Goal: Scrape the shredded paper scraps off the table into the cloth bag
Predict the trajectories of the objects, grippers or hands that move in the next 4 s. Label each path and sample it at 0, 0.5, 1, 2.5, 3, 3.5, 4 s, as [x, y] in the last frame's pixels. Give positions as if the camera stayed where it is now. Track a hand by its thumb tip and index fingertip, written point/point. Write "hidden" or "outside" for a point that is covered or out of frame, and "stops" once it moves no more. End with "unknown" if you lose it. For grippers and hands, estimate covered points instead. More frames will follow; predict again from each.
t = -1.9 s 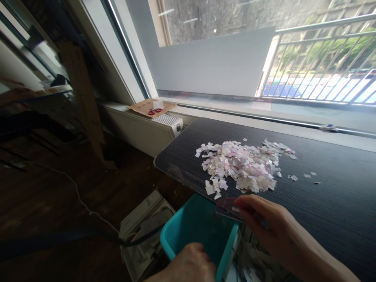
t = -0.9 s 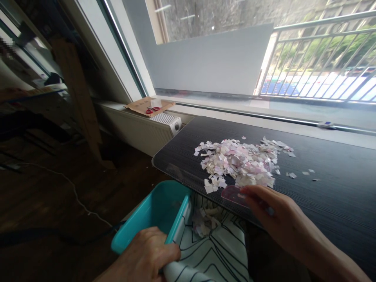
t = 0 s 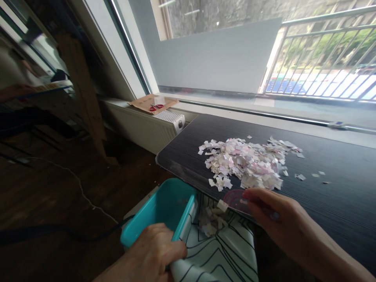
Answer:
teal plastic bin: [161, 215] [161, 215] [163, 214] [165, 213] stops
pale cloth bag with black lines: [219, 247] [219, 246] [220, 245] [223, 247] [228, 249] [228, 248] [225, 245]
translucent pink scraper: [238, 200] [236, 184] [247, 183] [254, 188] [247, 208] [249, 198] [244, 199]
left hand: [165, 264]/[177, 271] [170, 264]/[178, 269] [169, 263]/[180, 268] [173, 261]/[182, 268] [177, 264]/[186, 272] [175, 263]/[185, 270] [174, 260]/[184, 268]
right hand: [249, 203]/[241, 200] [248, 189]/[239, 186] [255, 188]/[248, 184] [267, 197]/[260, 192] [262, 210]/[252, 206] [259, 199]/[251, 194] [256, 200]/[249, 195]

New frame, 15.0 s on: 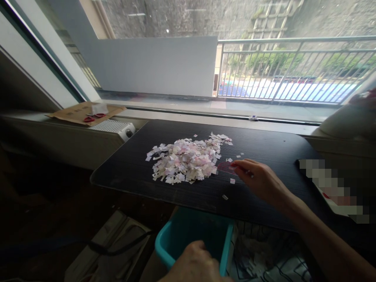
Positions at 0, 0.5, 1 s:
translucent pink scraper: [228, 167] [221, 175] [230, 193]
right hand: [238, 171]/[232, 169] [231, 178]/[225, 177] [242, 199]/[235, 196]

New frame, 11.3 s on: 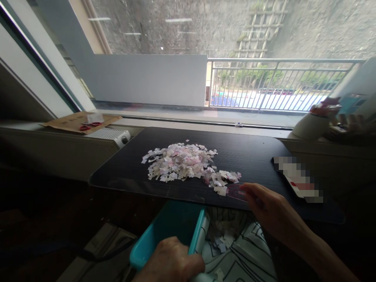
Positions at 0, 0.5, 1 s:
teal plastic bin: [170, 233] [167, 234] [200, 232]
pale cloth bag with black lines: [232, 248] [231, 249] [259, 260]
translucent pink scraper: [236, 191] [236, 191] [230, 200]
left hand: outside/[193, 278] outside/[194, 280] outside
right hand: [247, 195]/[239, 189] [248, 196]/[240, 191] [241, 201]/[235, 196]

